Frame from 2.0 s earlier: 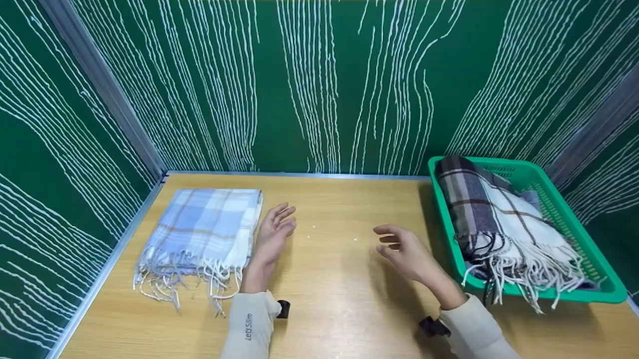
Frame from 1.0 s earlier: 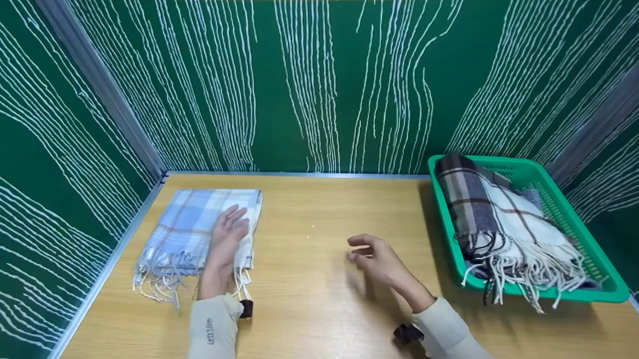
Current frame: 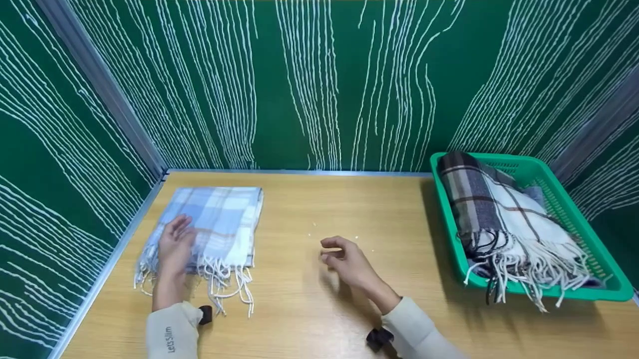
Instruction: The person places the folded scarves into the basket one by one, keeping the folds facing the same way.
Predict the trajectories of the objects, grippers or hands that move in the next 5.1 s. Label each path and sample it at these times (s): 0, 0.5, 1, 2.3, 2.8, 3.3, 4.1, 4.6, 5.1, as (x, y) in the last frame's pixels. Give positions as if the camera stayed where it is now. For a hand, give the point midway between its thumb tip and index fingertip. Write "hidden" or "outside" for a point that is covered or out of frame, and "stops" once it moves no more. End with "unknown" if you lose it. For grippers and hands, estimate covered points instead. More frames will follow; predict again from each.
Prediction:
light blue plaid fringed scarf: (205, 229) (205, 229) (205, 229) (231, 237) (243, 245) (252, 251) (265, 258) (273, 261) (284, 260)
left hand: (202, 221) (183, 230) (179, 237) (202, 256) (211, 261) (219, 265) (233, 264) (246, 256) (257, 250)
right hand: (334, 249) (327, 252) (326, 250) (324, 243) (319, 239) (322, 236) (321, 243) (327, 249) (339, 245)

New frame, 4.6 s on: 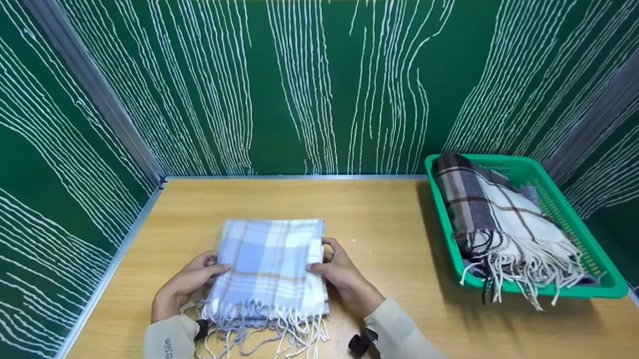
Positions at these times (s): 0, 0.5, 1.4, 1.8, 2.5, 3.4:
light blue plaid fringed scarf: (271, 266) (281, 264) (324, 240) (348, 233) (388, 227) (436, 220)
left hand: (244, 262) (255, 255) (291, 233) (312, 227) (347, 220) (390, 218)
right hand: (324, 253) (337, 249) (386, 223) (412, 214) (455, 208) (507, 202)

